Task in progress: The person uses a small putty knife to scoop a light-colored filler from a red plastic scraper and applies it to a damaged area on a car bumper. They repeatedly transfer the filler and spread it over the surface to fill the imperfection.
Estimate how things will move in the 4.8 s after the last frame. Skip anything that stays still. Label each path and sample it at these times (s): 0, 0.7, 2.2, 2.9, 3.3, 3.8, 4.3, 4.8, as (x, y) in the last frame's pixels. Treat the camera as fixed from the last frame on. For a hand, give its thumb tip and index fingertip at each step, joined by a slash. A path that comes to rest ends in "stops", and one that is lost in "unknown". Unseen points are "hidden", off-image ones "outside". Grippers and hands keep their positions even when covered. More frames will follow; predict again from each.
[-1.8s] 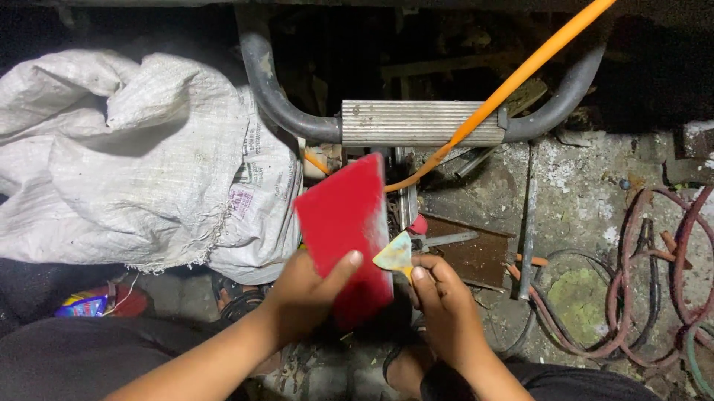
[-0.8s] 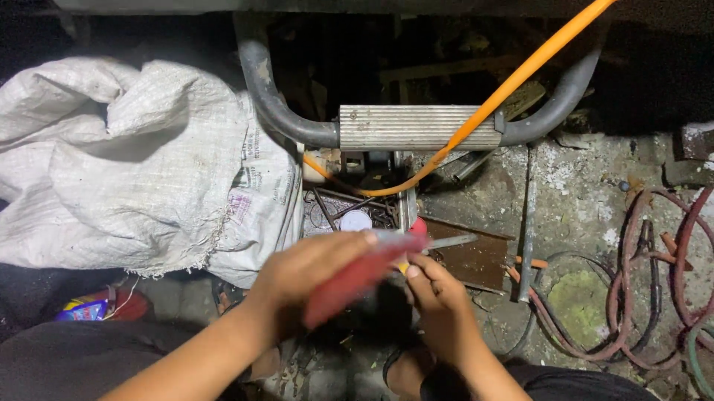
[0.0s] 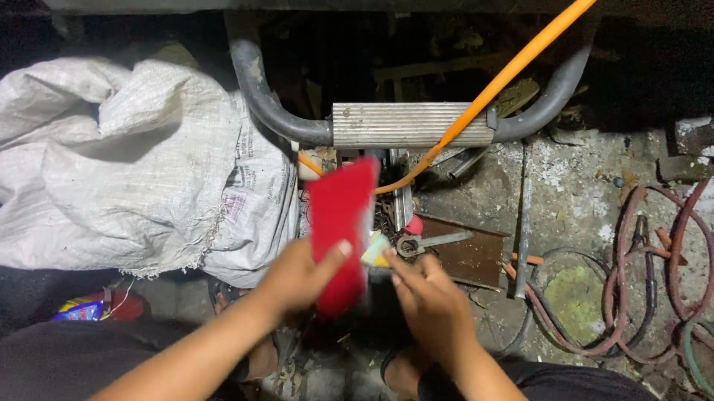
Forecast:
red plastic scraper: (341, 236) (362, 257) (356, 257) (362, 238) (350, 252) (314, 211) (380, 263) (351, 249)
small yellow-handled putty knife: (382, 255) (394, 261) (439, 232) (379, 257) (434, 237) (361, 266) (388, 230) (390, 239)
left hand: (346, 246)/(340, 272) (351, 273)/(371, 252) (354, 274)/(346, 263) (348, 262)/(363, 231) (342, 268)/(356, 247) (321, 228)/(331, 235) (331, 282)/(374, 242) (352, 255)/(346, 275)
right hand: (397, 282)/(387, 253) (410, 274)/(399, 259) (450, 254)/(445, 232) (392, 269)/(380, 257) (446, 260)/(432, 233) (377, 292)/(367, 261) (400, 265)/(385, 260) (402, 269)/(403, 236)

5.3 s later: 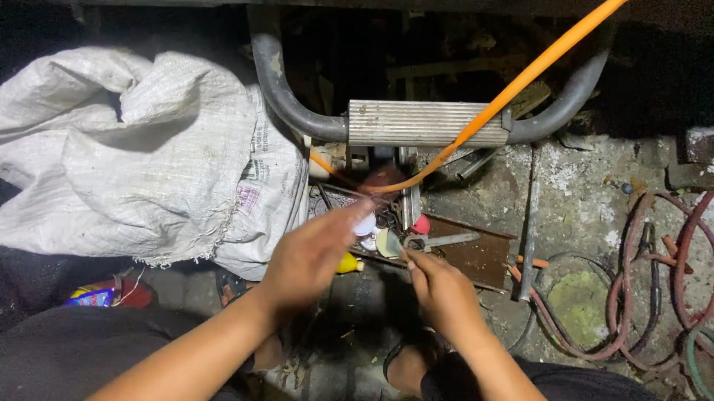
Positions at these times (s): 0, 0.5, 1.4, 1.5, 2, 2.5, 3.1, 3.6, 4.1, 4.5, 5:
red plastic scraper: (366, 200) (382, 260) (393, 261) (390, 244) (360, 234) (359, 208) (362, 241) (346, 204) (368, 247) (316, 190) (382, 207)
small yellow-handled putty knife: (396, 248) (445, 228) (396, 222) (410, 253) (392, 239) (388, 248) (405, 232) (389, 247) (432, 225) (375, 258) (443, 195)
left hand: (352, 241)/(369, 209) (354, 275)/(373, 248) (373, 276)/(393, 236) (361, 268)/(385, 226) (360, 239)/(362, 260) (357, 234)/(360, 206) (361, 252)/(357, 266) (353, 230)/(364, 210) (365, 265)/(359, 272) (326, 216)/(333, 216) (366, 230)/(390, 200)
right hand: (410, 267)/(404, 249) (459, 252)/(448, 231) (406, 264)/(391, 251) (420, 263)/(407, 245) (408, 272)/(403, 236) (403, 264)/(397, 251) (415, 261)/(415, 232) (405, 263)/(398, 250) (441, 251)/(432, 222) (391, 281)/(384, 258) (462, 212)/(448, 201)

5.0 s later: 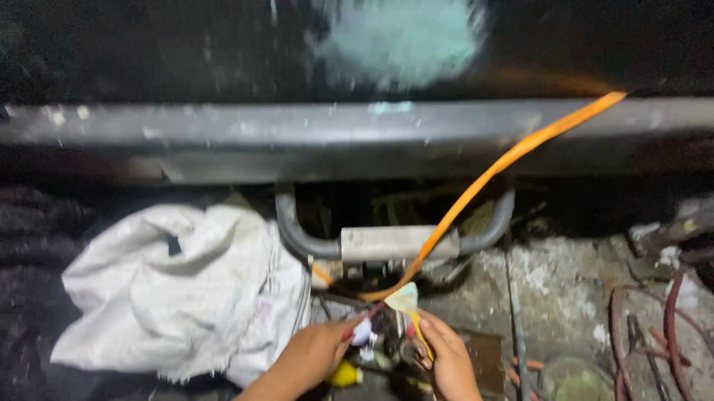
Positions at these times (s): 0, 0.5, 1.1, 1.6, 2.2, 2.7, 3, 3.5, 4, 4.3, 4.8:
red plastic scraper: (361, 321) (346, 283) (362, 212) (341, 180) (415, 78) (396, 105) (351, 156) (424, 94) (412, 108) (399, 168) (328, 272)
small yellow-handled putty knife: (408, 307) (439, 169) (494, 112) (474, 93) (546, 178) (520, 142) (452, 84) (469, 166) (482, 235) (487, 269) (391, 302)
left hand: (350, 342)/(367, 315) (346, 279)/(357, 282) (353, 201)/(369, 216) (342, 182)/(355, 207) (440, 114)/(460, 73) (414, 133)/(432, 103) (369, 175)/(387, 143) (443, 116)/(471, 80) (427, 134)/(450, 97) (406, 181)/(430, 154) (319, 265)/(325, 255)
right hand: (424, 321)/(414, 312) (440, 204)/(442, 172) (518, 156)/(495, 112) (506, 124)/(471, 92) (536, 210)/(549, 183) (511, 179)/(522, 149) (459, 127)/(451, 86) (492, 182)/(496, 154) (474, 263)/(485, 237) (482, 298)/(486, 264) (402, 313)/(397, 309)

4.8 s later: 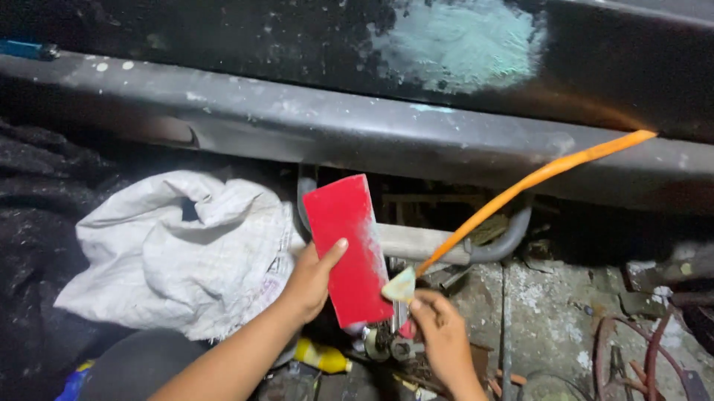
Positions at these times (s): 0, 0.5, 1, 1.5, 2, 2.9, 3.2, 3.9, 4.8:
red plastic scraper: (348, 251) (369, 314) (338, 266) (343, 276) (343, 277) (353, 312) (328, 267) (373, 384) (370, 291)
small yellow-handled putty knife: (404, 291) (415, 278) (381, 324) (401, 335) (396, 330) (378, 327) (389, 332) (430, 303) (386, 324)
left hand: (341, 242)/(347, 234) (375, 306)/(375, 308) (335, 256)/(339, 262) (341, 284)/(349, 286) (338, 276)/(346, 270) (354, 298)/(365, 304) (327, 264)/(333, 265) (377, 382)/(367, 389) (355, 311)/(364, 302)
right hand: (414, 304)/(409, 298) (425, 288)/(415, 291) (407, 352)/(383, 320) (415, 343)/(405, 336) (409, 342)/(403, 332) (389, 359)/(382, 327) (402, 348)/(395, 331) (438, 321)/(436, 307) (396, 336)/(388, 326)

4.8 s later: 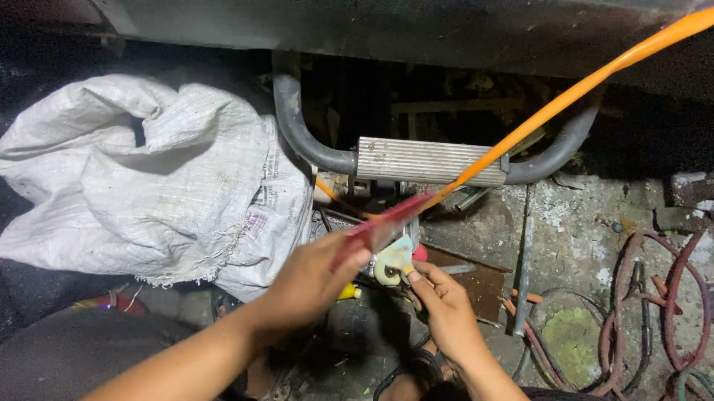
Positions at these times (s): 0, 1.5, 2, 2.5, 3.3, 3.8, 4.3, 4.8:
red plastic scraper: (382, 228) (405, 265) (361, 288) (317, 178) (384, 281) (353, 236) (379, 223) (385, 237)
small yellow-handled putty knife: (402, 261) (423, 281) (427, 251) (388, 287) (508, 250) (394, 261) (395, 267) (494, 221)
left hand: (363, 256)/(374, 240) (382, 292)/(403, 250) (371, 267)/(371, 272) (315, 184)/(323, 178) (355, 302)/(381, 269) (356, 228)/(357, 219) (371, 244)/(381, 244) (385, 217)/(395, 219)
right hand: (413, 275)/(403, 262) (427, 275)/(409, 272) (438, 280)/(439, 249) (402, 303)/(396, 291) (520, 277)/(496, 247) (410, 289)/(404, 258) (412, 276)/(400, 270) (498, 239)/(490, 230)

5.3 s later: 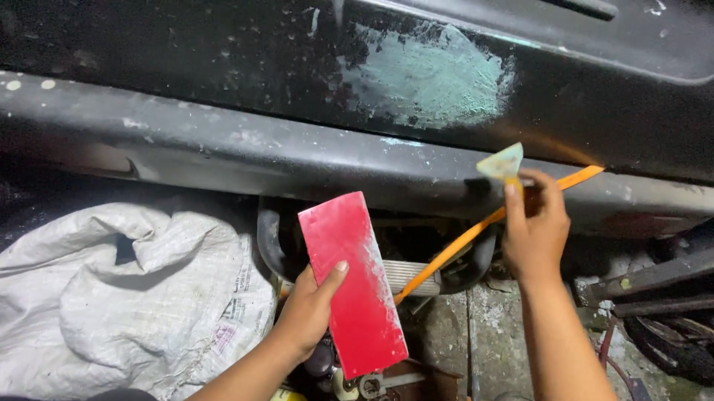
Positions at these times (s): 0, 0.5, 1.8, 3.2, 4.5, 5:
red plastic scraper: (353, 284) (355, 287) (361, 293) (346, 388) (352, 376) (356, 379)
small yellow-handled putty knife: (505, 169) (501, 123) (489, 121) (386, 395) (380, 386) (374, 389)
left hand: (342, 263)/(353, 261) (348, 266)/(361, 266) (358, 275)/(369, 281) (344, 361)/(354, 353) outside outside/(355, 388)
right hand: (513, 188)/(519, 174) (512, 137)/(515, 127) (489, 134)/(496, 131) outside/(394, 395) outside/(387, 389) outside/(379, 393)

